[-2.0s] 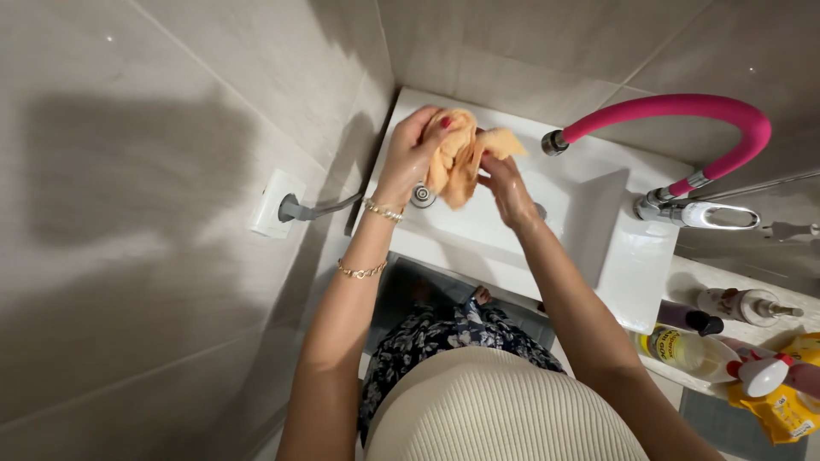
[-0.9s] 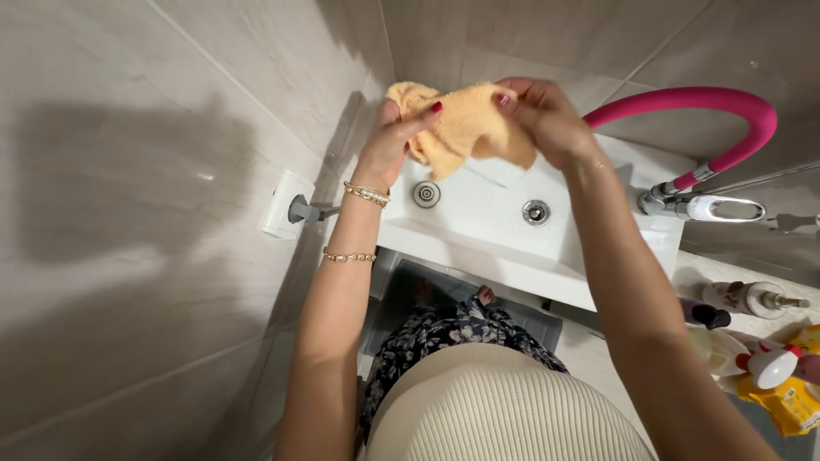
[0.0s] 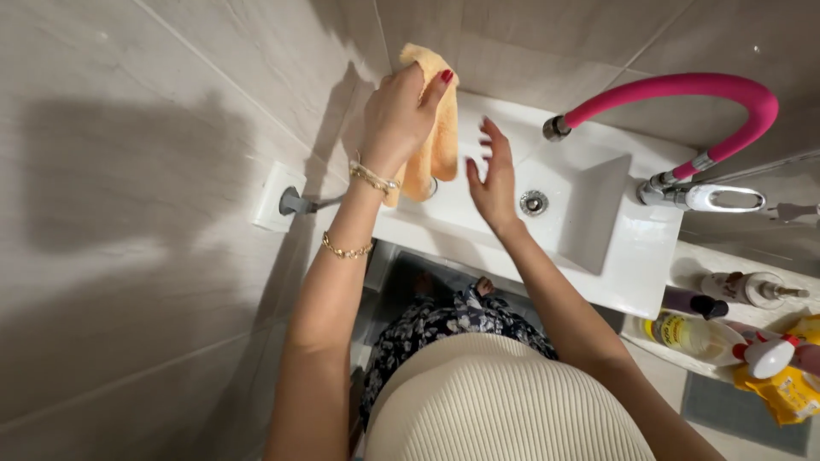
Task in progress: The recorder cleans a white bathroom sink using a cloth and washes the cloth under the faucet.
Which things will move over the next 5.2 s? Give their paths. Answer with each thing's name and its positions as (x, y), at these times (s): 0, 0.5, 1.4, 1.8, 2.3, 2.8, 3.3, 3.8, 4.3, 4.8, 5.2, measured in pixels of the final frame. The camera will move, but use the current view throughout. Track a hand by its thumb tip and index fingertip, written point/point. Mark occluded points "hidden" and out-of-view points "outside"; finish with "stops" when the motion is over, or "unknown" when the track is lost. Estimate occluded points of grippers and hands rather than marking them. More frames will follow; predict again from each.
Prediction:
orange cleaning cloth: (433, 128) (415, 127) (378, 133) (374, 180) (364, 202) stops
round chrome drain plug: (430, 187) (430, 187) (430, 187) (415, 177) (439, 175) (525, 167) (519, 164) (519, 154) (520, 155) (520, 157) (515, 161)
left hand: (447, 76)/(424, 101) (401, 60)/(398, 95) (372, 97)/(363, 89) (370, 211)/(366, 187) (415, 188)/(422, 180) (506, 166)/(510, 166) (503, 165)/(505, 161) (501, 167)/(505, 162) (501, 165)/(505, 162) (500, 167)/(504, 161) (496, 166)/(499, 161)
right hand: (468, 164)/(485, 121) (470, 174)/(478, 123) (379, 199)/(389, 163) (433, 187)/(422, 169) (439, 199)/(447, 172) (510, 191)/(528, 166) (535, 180)/(535, 171) (516, 171)/(521, 167) (517, 173)/(526, 165) (514, 178)/(520, 177) (537, 187)/(541, 175)

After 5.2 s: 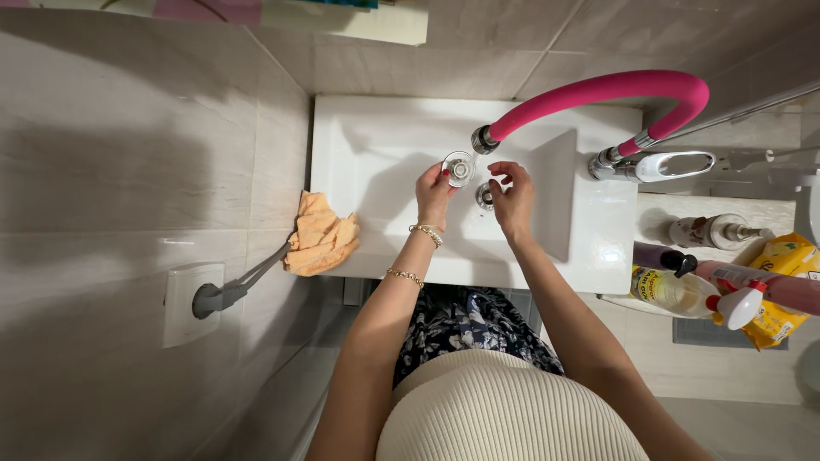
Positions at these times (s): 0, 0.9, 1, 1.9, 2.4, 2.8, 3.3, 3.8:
round chrome drain plug: (457, 168) (456, 173) (452, 170) (461, 167) (455, 165) (454, 176) (456, 179) (452, 185)
left hand: (445, 168)/(447, 161) (449, 172)/(453, 168) (441, 172)/(446, 165) (452, 171)/(459, 151) (461, 179)/(448, 147) (446, 174)/(448, 160) (466, 182)/(453, 166) (453, 185)/(440, 174)
right hand: (489, 183)/(490, 170) (470, 176)/(469, 168) (474, 172)/(468, 170) (473, 161)/(472, 153) (467, 171)/(468, 156) (470, 184)/(471, 161) (467, 188)/(459, 179) (469, 195)/(459, 185)

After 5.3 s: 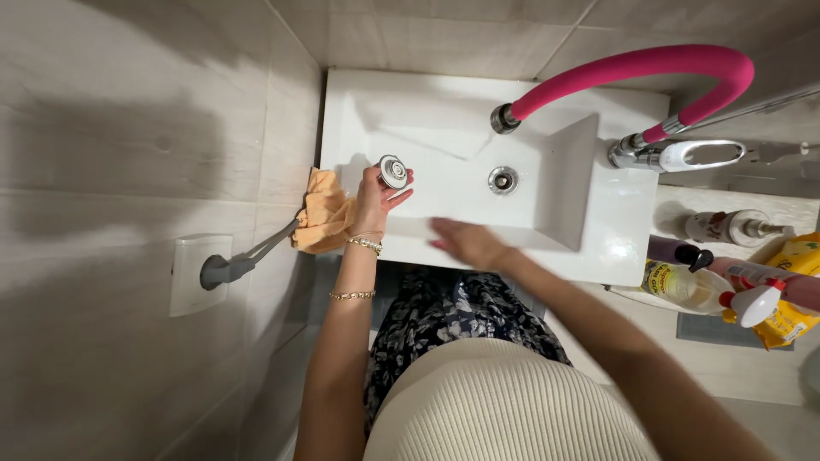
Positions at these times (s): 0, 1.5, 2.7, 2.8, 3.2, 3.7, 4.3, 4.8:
round chrome drain plug: (393, 172) (401, 194) (501, 193) (505, 189) (509, 184) (507, 177) (498, 176) (502, 173)
left hand: (378, 165)/(392, 161) (389, 183)/(400, 185) (503, 195)/(500, 188) (510, 196)/(503, 183) (503, 197)/(497, 170) (459, 200)/(466, 193) (421, 194)/(425, 185) (417, 194)/(423, 186)
right hand: (430, 243)/(430, 222) (498, 136)/(481, 118) (497, 208)/(500, 178) (504, 203)/(504, 174) (509, 196)/(519, 181) (503, 203)/(514, 187) (505, 197)/(497, 162) (497, 192)/(502, 155)

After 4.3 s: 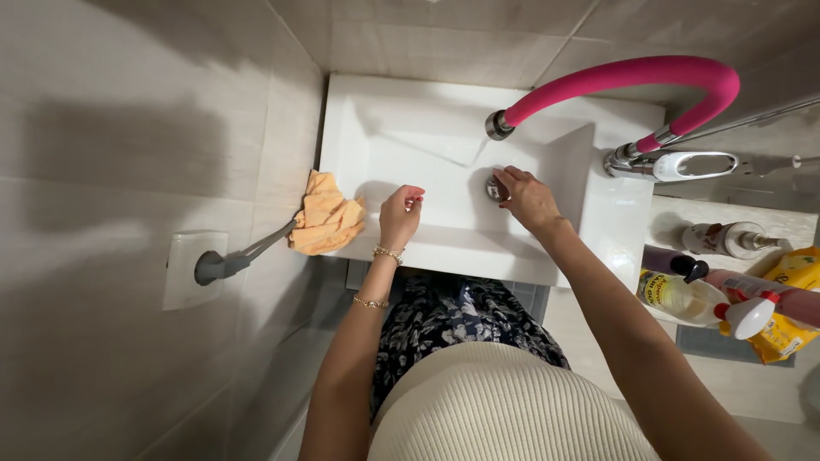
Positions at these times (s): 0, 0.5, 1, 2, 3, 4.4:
left hand: (420, 202)/(425, 194) (417, 202)/(422, 195) (416, 201)/(423, 193) (496, 192)/(495, 188) (474, 198)/(476, 197) (460, 190)/(465, 188)
right hand: (504, 208)/(497, 173) (496, 203)/(502, 166) (493, 198)/(487, 177) (519, 194)/(534, 189) (521, 210)/(515, 204) (504, 201)/(508, 188)

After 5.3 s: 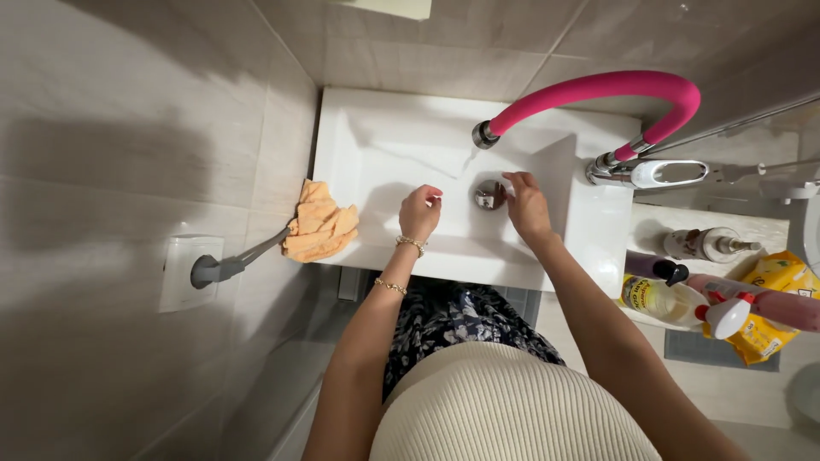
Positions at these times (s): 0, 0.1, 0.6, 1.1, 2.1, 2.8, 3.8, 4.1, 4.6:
orange cleaning cloth: (319, 224) (319, 224) (319, 224) (372, 206) (433, 198) (447, 189) (473, 159) (469, 176) (468, 156)
left hand: (438, 202)/(442, 197) (430, 205)/(428, 189) (359, 214)/(353, 194) (381, 199)/(383, 188) (464, 159)/(461, 159) (454, 148)/(463, 160) (452, 151)/(448, 143) (468, 147)/(464, 145) (457, 159)/(467, 168)
right hand: (508, 199)/(503, 177) (512, 209)/(504, 179) (503, 225)/(490, 211) (520, 218)/(515, 213) (690, 183)/(666, 186) (457, 188)/(471, 166) (534, 129)/(539, 116) (482, 157)/(467, 161) (459, 169)/(469, 179)

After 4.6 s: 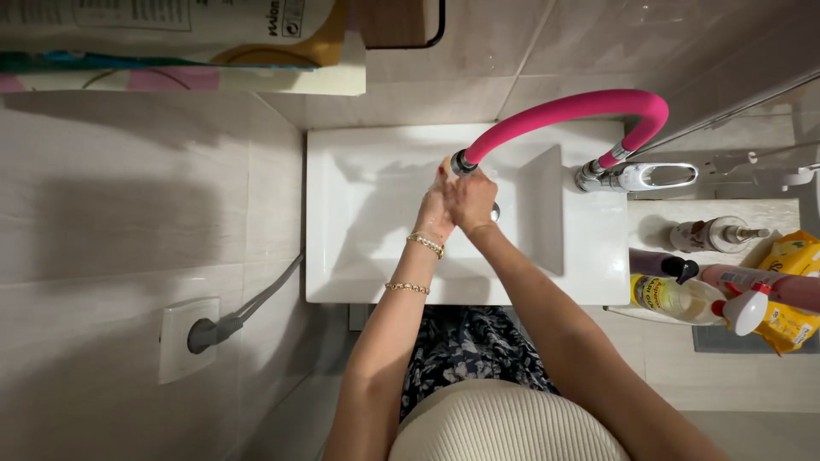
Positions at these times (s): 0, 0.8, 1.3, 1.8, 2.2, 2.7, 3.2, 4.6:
orange cleaning cloth: (448, 172) (460, 172) (437, 184) (446, 175) (435, 196) (397, 215) (368, 216) (317, 134)
left hand: (442, 174)/(453, 181) (424, 164)/(421, 154) (415, 152)/(433, 159) (430, 169)/(435, 176) (419, 169)/(412, 178) (391, 172)/(393, 167) (351, 176)/(369, 198) (315, 279)/(320, 268)
right hand: (444, 184)/(455, 192) (498, 150)/(500, 149) (432, 187)/(443, 182) (458, 177)/(460, 175) (456, 201)/(462, 176) (391, 230)/(386, 217) (365, 235)/(372, 231) (306, 168)/(307, 137)

